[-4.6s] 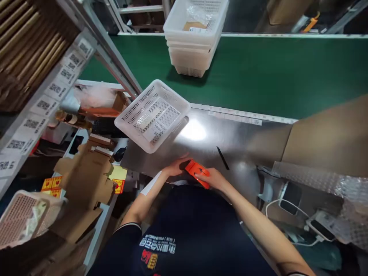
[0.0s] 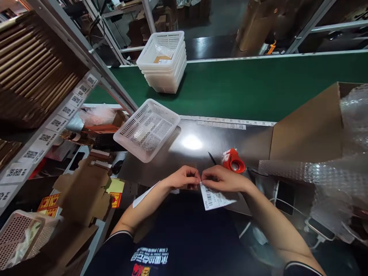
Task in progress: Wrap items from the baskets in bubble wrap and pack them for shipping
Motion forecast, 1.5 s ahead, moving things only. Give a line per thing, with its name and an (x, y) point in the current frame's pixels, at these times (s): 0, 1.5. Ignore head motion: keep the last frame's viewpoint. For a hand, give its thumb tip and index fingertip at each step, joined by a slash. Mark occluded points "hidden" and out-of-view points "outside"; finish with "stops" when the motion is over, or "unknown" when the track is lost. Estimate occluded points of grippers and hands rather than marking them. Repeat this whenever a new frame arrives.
white shipping label: (215, 197) (188, 169)
left hand: (204, 182)/(197, 182) (157, 217)/(154, 217)
right hand: (203, 183)/(206, 186) (176, 171)/(183, 161)

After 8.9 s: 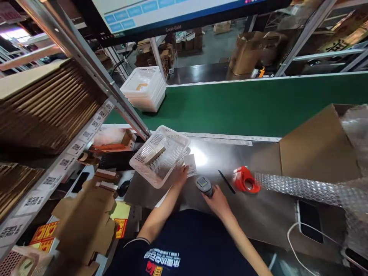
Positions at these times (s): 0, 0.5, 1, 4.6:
grey barcode scanner: (205, 186) (223, 206) (206, 186) hidden
white shipping label: (190, 164) (180, 155) (180, 155) hidden
left hand: (189, 164)/(191, 168) (162, 152)/(159, 150) unknown
right hand: (203, 192)/(205, 190) (217, 211)/(220, 212) (203, 193)/(204, 190) (145, 260)/outside

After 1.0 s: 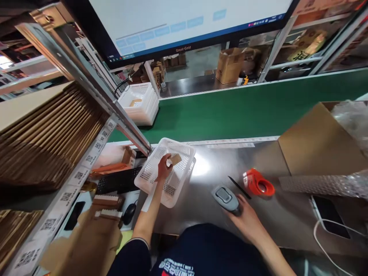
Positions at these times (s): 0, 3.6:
right hand: (226, 208)/(224, 204) outside

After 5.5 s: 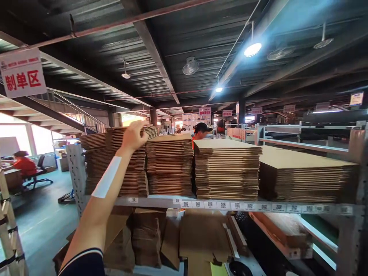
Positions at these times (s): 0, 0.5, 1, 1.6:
flattened cardboard box: hidden (180, 132) (325, 240) hidden
left hand: (147, 132)/(150, 124) (171, 133)/(173, 131) (257, 204)/(240, 183) outside

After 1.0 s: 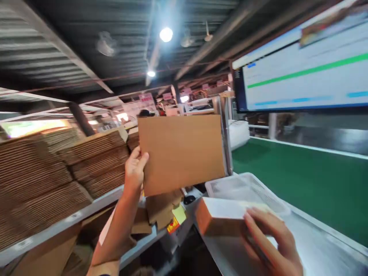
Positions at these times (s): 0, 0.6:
slim white and tan product box: (233, 218) (284, 272)
flattened cardboard box: (182, 153) (255, 226)
left hand: (150, 152)/(147, 146) (203, 207)/(201, 197)
right hand: (253, 231)/(247, 216) outside/(286, 261)

